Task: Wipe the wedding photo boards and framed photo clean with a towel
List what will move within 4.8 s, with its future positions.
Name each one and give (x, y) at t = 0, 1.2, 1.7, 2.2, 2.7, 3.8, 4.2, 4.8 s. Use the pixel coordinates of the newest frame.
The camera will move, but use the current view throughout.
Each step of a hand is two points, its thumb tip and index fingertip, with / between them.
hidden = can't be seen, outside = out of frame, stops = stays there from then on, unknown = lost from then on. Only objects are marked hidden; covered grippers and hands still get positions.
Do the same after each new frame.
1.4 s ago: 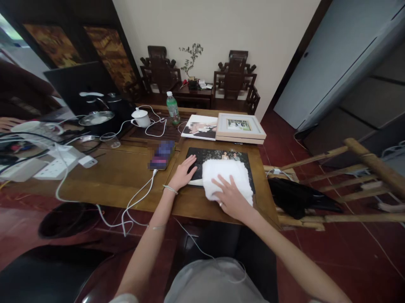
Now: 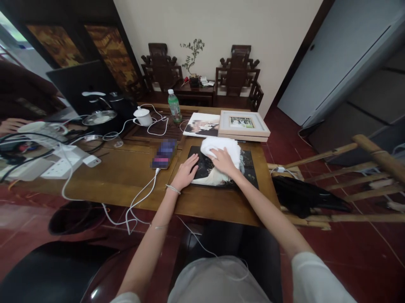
white towel: (221, 153) (246, 177) (246, 152) (246, 179) (246, 148) (248, 162) (244, 178) (247, 169)
right hand: (208, 155)/(206, 152) (242, 191)/(238, 193) (238, 159)/(234, 156) (245, 196)/(239, 197) (238, 154)/(235, 152) (241, 173)/(235, 169) (240, 192)/(234, 191) (240, 183)/(234, 180)

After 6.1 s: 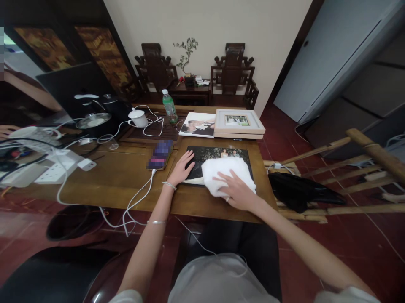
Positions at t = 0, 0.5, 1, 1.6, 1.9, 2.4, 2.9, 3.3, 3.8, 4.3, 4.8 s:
white towel: (228, 175) (232, 150) (226, 178) (223, 156) (221, 182) (226, 154) (237, 167) (218, 156) (222, 165) (205, 146) (244, 158)
right hand: (226, 195)/(216, 193) (223, 158)/(219, 155) (219, 197)/(210, 193) (214, 169)/(208, 165) (217, 203)/(207, 200) (216, 166)/(210, 162) (232, 182)/(224, 179) (209, 169)/(203, 166) (217, 177)/(212, 175) (195, 148)/(194, 144) (238, 170)/(233, 169)

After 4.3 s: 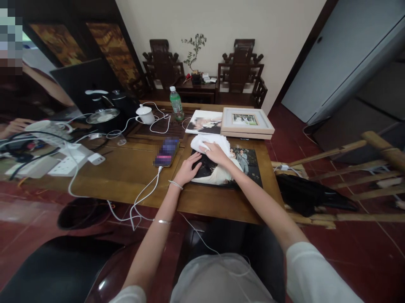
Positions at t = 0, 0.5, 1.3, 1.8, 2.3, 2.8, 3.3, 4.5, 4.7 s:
white towel: (211, 145) (251, 159) (252, 147) (248, 191) (248, 146) (244, 187) (245, 148) (243, 150) (243, 173)
right hand: (201, 146)/(200, 143) (244, 171)/(239, 169) (245, 152)/(241, 151) (253, 211)/(249, 216) (239, 153)/(236, 152) (244, 208)/(234, 208) (242, 162)/(230, 156) (243, 163)/(230, 157) (243, 191)/(229, 187)

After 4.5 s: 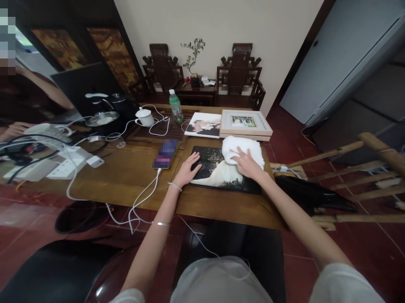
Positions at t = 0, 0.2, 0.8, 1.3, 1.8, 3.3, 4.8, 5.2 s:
white towel: (242, 151) (243, 174) (234, 149) (233, 183) (229, 149) (220, 175) (250, 173) (247, 159)
right hand: (242, 165)/(230, 159) (243, 193)/(229, 189) (231, 160)/(221, 154) (226, 201)/(216, 199) (224, 161)/(215, 155) (220, 192)/(206, 192) (254, 192)/(239, 190) (250, 173)/(237, 170)

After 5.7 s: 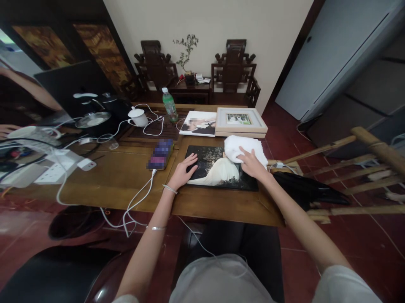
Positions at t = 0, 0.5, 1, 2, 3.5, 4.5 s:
white towel: (245, 151) (243, 164) (243, 153) (243, 150) (239, 173) (240, 186)
right hand: (246, 164)/(234, 160) (248, 180)/(234, 179) (245, 165)/(233, 161) (242, 164)/(231, 158) (245, 192)/(231, 192) (245, 206)/(231, 207)

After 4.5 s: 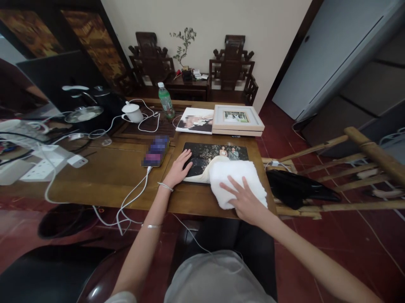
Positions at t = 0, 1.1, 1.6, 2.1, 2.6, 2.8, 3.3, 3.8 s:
white towel: (237, 183) (220, 173) (219, 143) (216, 178) (210, 151) (202, 168) (219, 155) hidden
left hand: (192, 162)/(194, 153) (192, 162)/(194, 152) (191, 162)/(194, 153) (190, 162)/(194, 153) (185, 156)/(187, 145) (179, 154)/(183, 143) (194, 162)/(196, 155) (192, 161)/(195, 156)
right hand: (241, 203)/(227, 204) (221, 192)/(208, 193) (216, 153)/(207, 150) (211, 196)/(202, 198) (206, 165)/(195, 162) (201, 185)/(191, 189) (219, 169)/(207, 166) unknown

